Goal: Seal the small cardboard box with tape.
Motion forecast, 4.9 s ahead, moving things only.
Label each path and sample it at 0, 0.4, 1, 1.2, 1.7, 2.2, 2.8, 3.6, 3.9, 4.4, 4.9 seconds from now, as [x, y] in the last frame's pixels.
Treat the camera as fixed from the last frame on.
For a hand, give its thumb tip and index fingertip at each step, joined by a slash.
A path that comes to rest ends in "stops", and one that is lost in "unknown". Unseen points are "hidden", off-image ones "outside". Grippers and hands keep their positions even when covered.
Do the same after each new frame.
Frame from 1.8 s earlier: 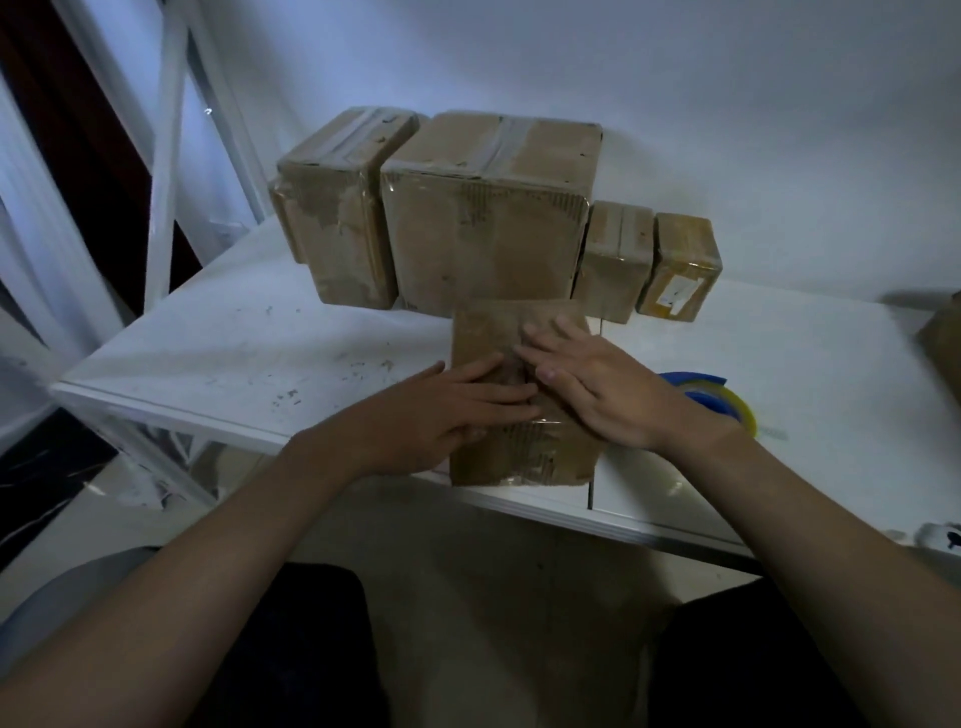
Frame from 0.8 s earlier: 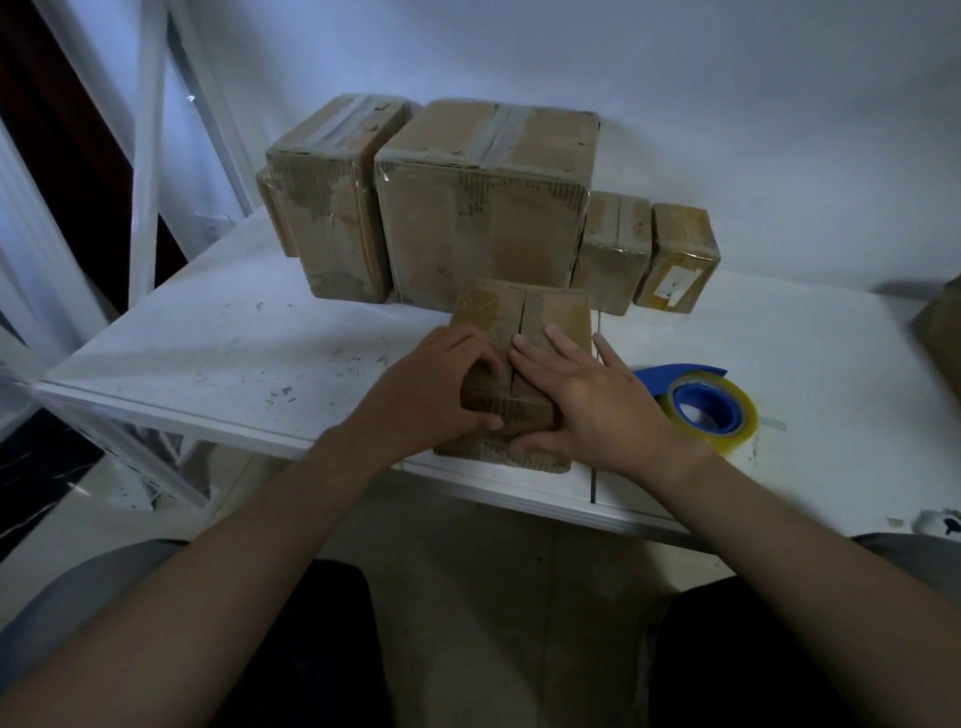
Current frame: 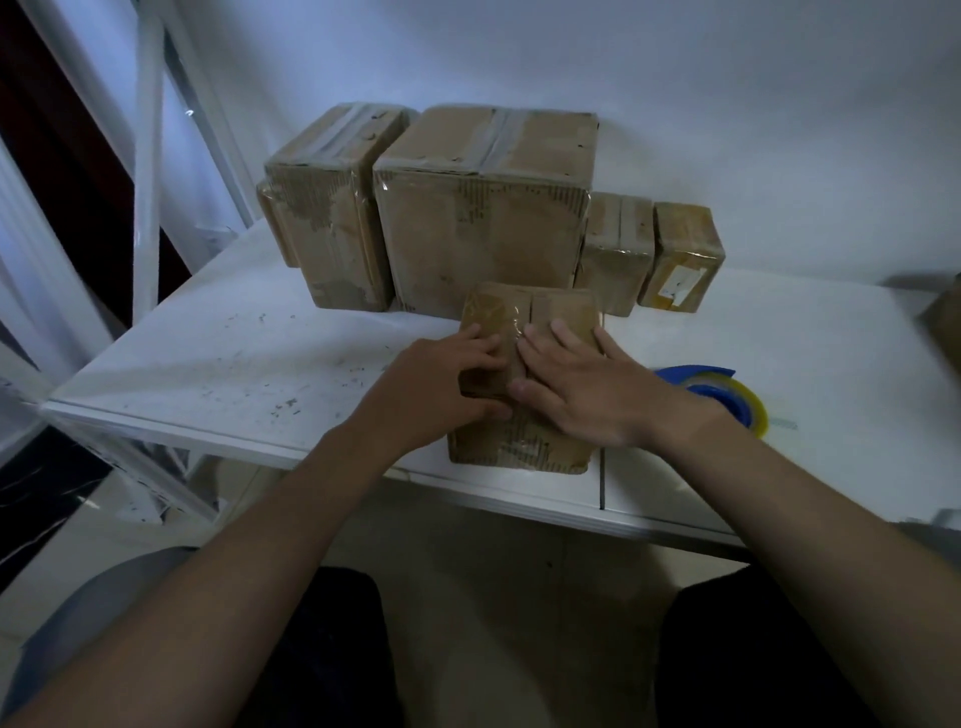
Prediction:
blue tape dispenser with tape roll: [706, 401] [706, 401] [684, 414] [703, 378] [768, 282] [738, 288] [642, 341] [682, 373] [697, 386] [661, 389] [658, 388]
left hand: [508, 401]/[505, 347] [528, 410]/[525, 333] [589, 378]/[579, 341] [592, 352]/[581, 320] [589, 276]/[620, 328] [602, 289]/[603, 308] [504, 361]/[501, 369] [443, 362]/[439, 376] [425, 371]/[423, 386] [412, 369]/[410, 384] [439, 379]/[439, 401]
right hand: [514, 381]/[517, 334] [616, 408]/[584, 355] [728, 414]/[725, 377] [742, 397]/[757, 349] [781, 334]/[798, 225] [757, 325]/[788, 216] [684, 360]/[669, 272] [736, 385]/[720, 318] [747, 401]/[735, 336] [712, 406]/[700, 340] [710, 407]/[698, 341]

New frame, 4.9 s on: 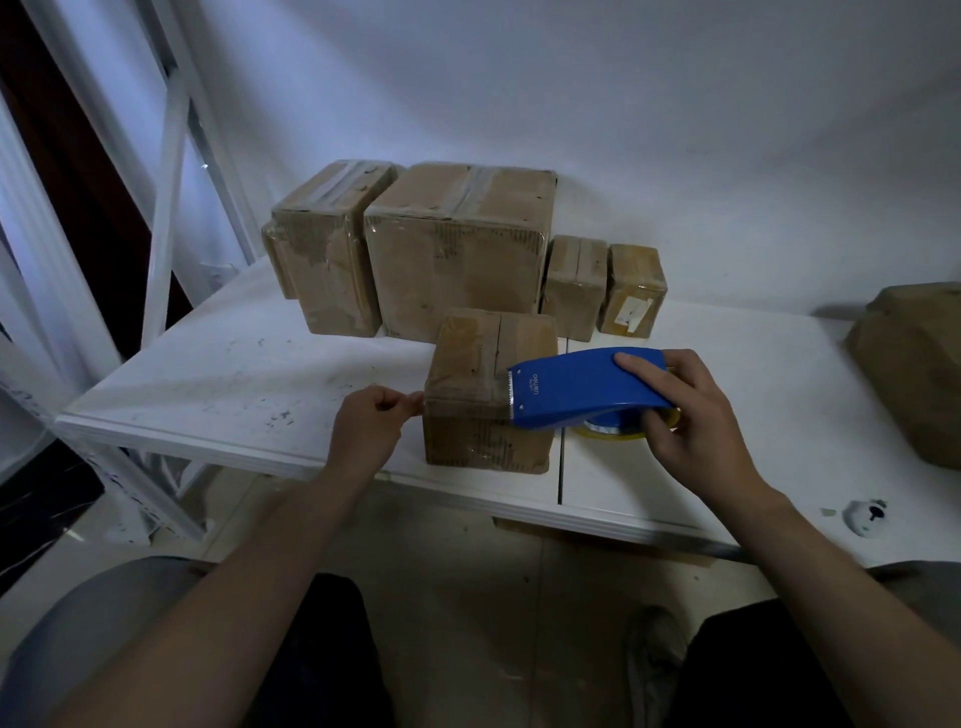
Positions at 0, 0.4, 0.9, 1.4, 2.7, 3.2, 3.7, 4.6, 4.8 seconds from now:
blue tape dispenser with tape roll: [593, 389] [589, 387] [590, 390] [599, 395] [645, 400] [688, 393] [672, 393] [657, 418] [655, 417]
left hand: [416, 388]/[416, 408] [425, 391]/[411, 368] [476, 353]/[476, 336] [490, 367]/[482, 335] [567, 369]/[538, 324] [558, 369]/[533, 333] [565, 370]/[536, 332] [571, 368]/[536, 332] [564, 353]/[542, 328]
right hand: [641, 407]/[623, 350] [639, 407]/[622, 350] [640, 415]/[623, 354] [645, 425]/[619, 364] [674, 434]/[652, 377] [710, 427]/[696, 369] [676, 409]/[652, 357] [691, 414]/[674, 386] [681, 391]/[678, 375]

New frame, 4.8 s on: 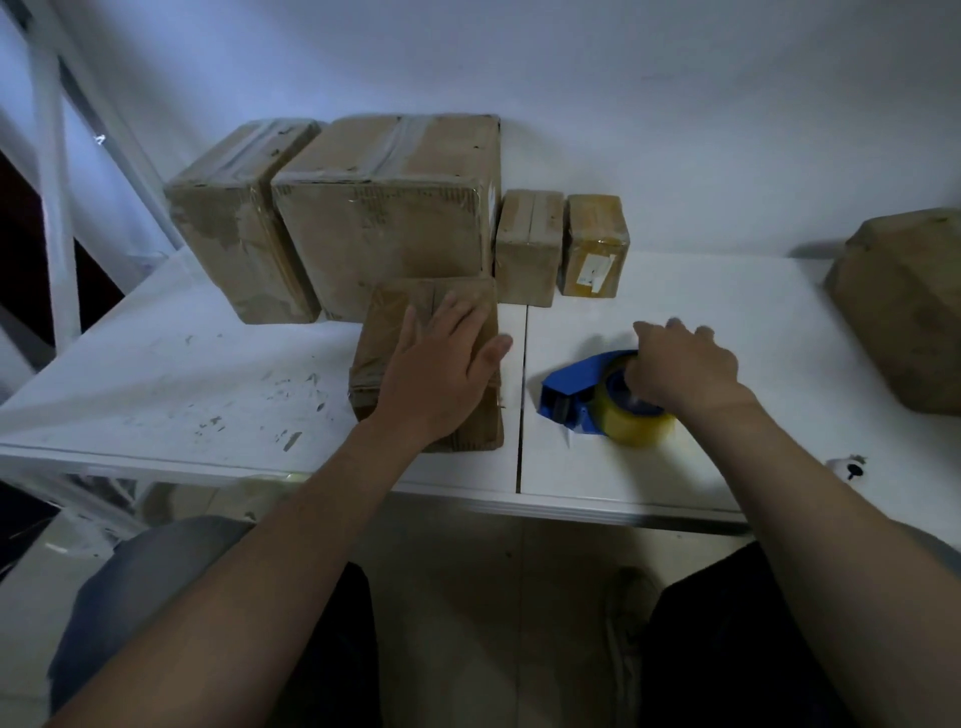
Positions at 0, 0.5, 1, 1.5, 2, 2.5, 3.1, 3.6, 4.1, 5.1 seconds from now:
small cardboard box: [428, 363] [431, 365] [435, 364] [431, 363] [431, 364] [429, 360] [406, 362] [375, 401] [376, 391] [426, 359]
blue tape dispenser with tape roll: [608, 396] [587, 389] stops
left hand: [502, 332]/[484, 301] [413, 337]/[397, 303] [386, 341]/[374, 311] [377, 327]/[348, 301] [431, 398]/[413, 309] [410, 357]/[378, 290] [467, 391]/[465, 337] [325, 424]/[361, 359] [376, 425]/[413, 358] [382, 392]/[417, 332]
right hand: [643, 360]/[641, 341] [425, 340]/[443, 307] [473, 333]/[484, 300] [477, 316]/[504, 285] [428, 393]/[444, 324] [473, 350]/[481, 292] [455, 322]/[459, 288] [416, 391]/[413, 377] [410, 345]/[403, 307] [472, 408]/[481, 342]

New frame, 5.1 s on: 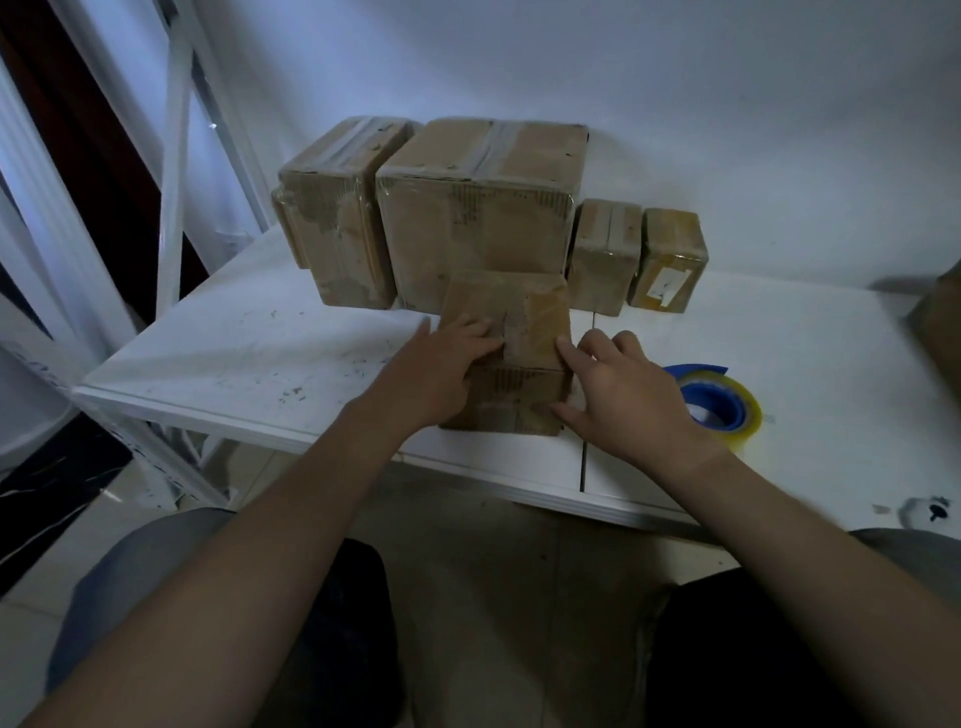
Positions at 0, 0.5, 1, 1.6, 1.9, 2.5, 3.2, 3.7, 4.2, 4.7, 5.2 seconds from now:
blue tape dispenser with tape roll: [703, 402] [681, 406] [701, 322] [638, 270] [610, 280] [638, 327] [602, 348] [599, 350] [600, 350] [598, 355] [664, 360]
left hand: [463, 379]/[500, 326] [569, 380]/[587, 338] [558, 311]/[570, 295] [530, 273]/[567, 325] [511, 290]/[508, 308] [443, 328]/[435, 350] [415, 342]/[412, 361] [424, 348]/[419, 363] [458, 315]/[456, 288] [490, 326]/[466, 294] [490, 321]/[471, 299]
right hand: [549, 404]/[562, 341] [709, 400]/[709, 361] [734, 340]/[721, 279] [665, 301]/[665, 216] [652, 306]/[645, 225] [694, 345]/[659, 279] [654, 373]/[625, 311] [654, 377]/[623, 311] [653, 378]/[624, 312] [649, 392]/[624, 326] [706, 393]/[681, 329]

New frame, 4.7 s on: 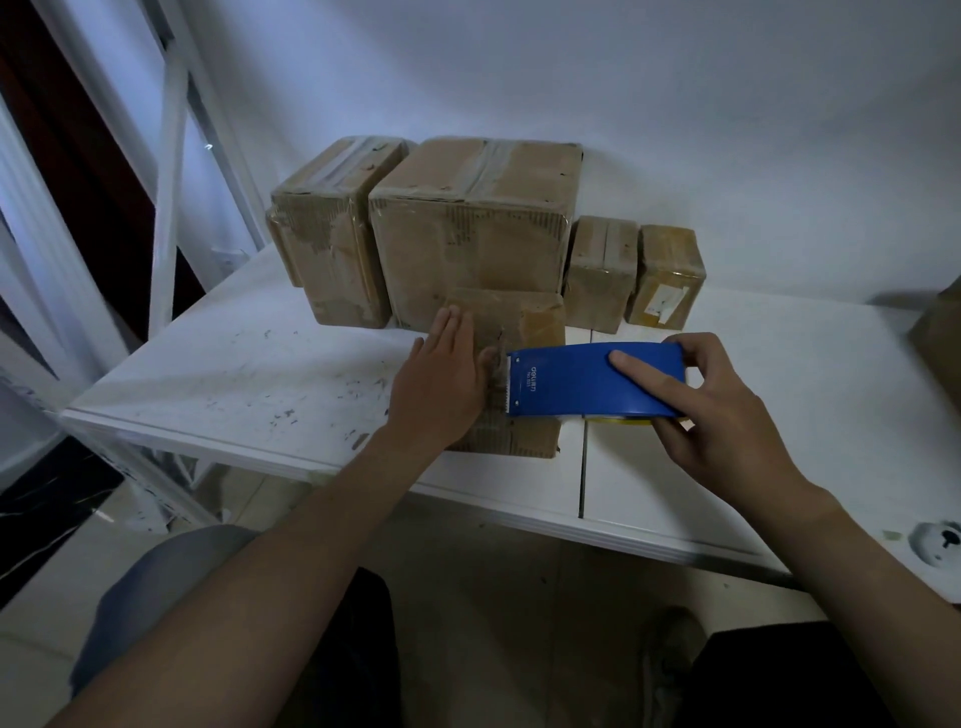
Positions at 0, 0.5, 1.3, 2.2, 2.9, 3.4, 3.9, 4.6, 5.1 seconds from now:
small cardboard box: [499, 372] [499, 371] [473, 363] [477, 363] [475, 363] [478, 362] [487, 376] stops
blue tape dispenser with tape roll: [595, 380] [658, 385] [606, 393] [636, 392] [628, 384] [620, 421] [648, 415] stops
left hand: [485, 347]/[461, 315] [485, 343]/[466, 319] [518, 338]/[504, 313] [520, 344]/[505, 310] [520, 343]/[504, 309] [468, 324]/[447, 293] [470, 353]/[446, 344] [460, 346]/[439, 309] [438, 345]/[456, 360]
right hand: [649, 415]/[621, 349] [707, 415]/[679, 351] [649, 428]/[627, 362] [669, 412]/[643, 349] [669, 374]/[633, 335] [664, 407]/[661, 379] [534, 345]/[546, 354] [515, 345]/[538, 302] [540, 349]/[542, 351]

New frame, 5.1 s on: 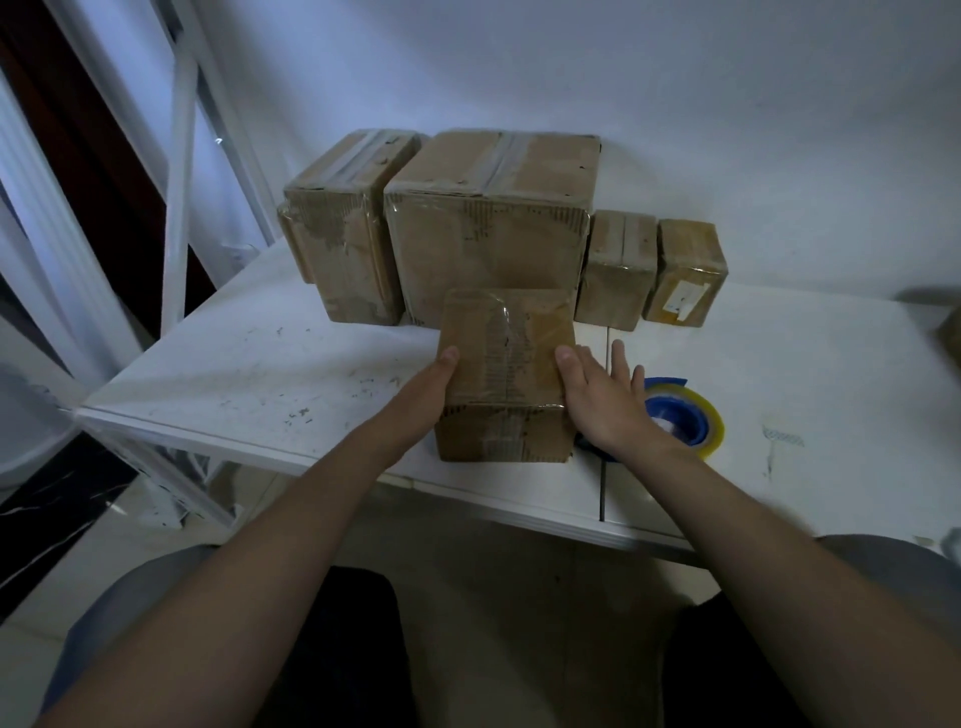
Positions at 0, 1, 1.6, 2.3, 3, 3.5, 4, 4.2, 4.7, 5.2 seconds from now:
small cardboard box: [506, 374] [503, 374] [487, 368] [485, 368] [476, 366] [474, 365] [473, 365] [475, 364] [476, 362] [588, 310]
left hand: [457, 345]/[474, 360] [475, 398]/[444, 326] [407, 374]/[404, 382] [405, 372]/[404, 371] [481, 396]/[458, 334] [483, 397]/[458, 332] [474, 390]/[455, 330] [465, 380]/[408, 307] [442, 386]/[431, 358] [534, 361]/[512, 317]
right hand: [561, 350]/[560, 350] [519, 410]/[546, 321] [518, 397]/[544, 330] [516, 395]/[541, 330] [520, 405]/[518, 344] [506, 418]/[518, 345] [490, 410]/[517, 349] [493, 407]/[528, 335] [506, 393]/[530, 345] [635, 365]/[656, 287]

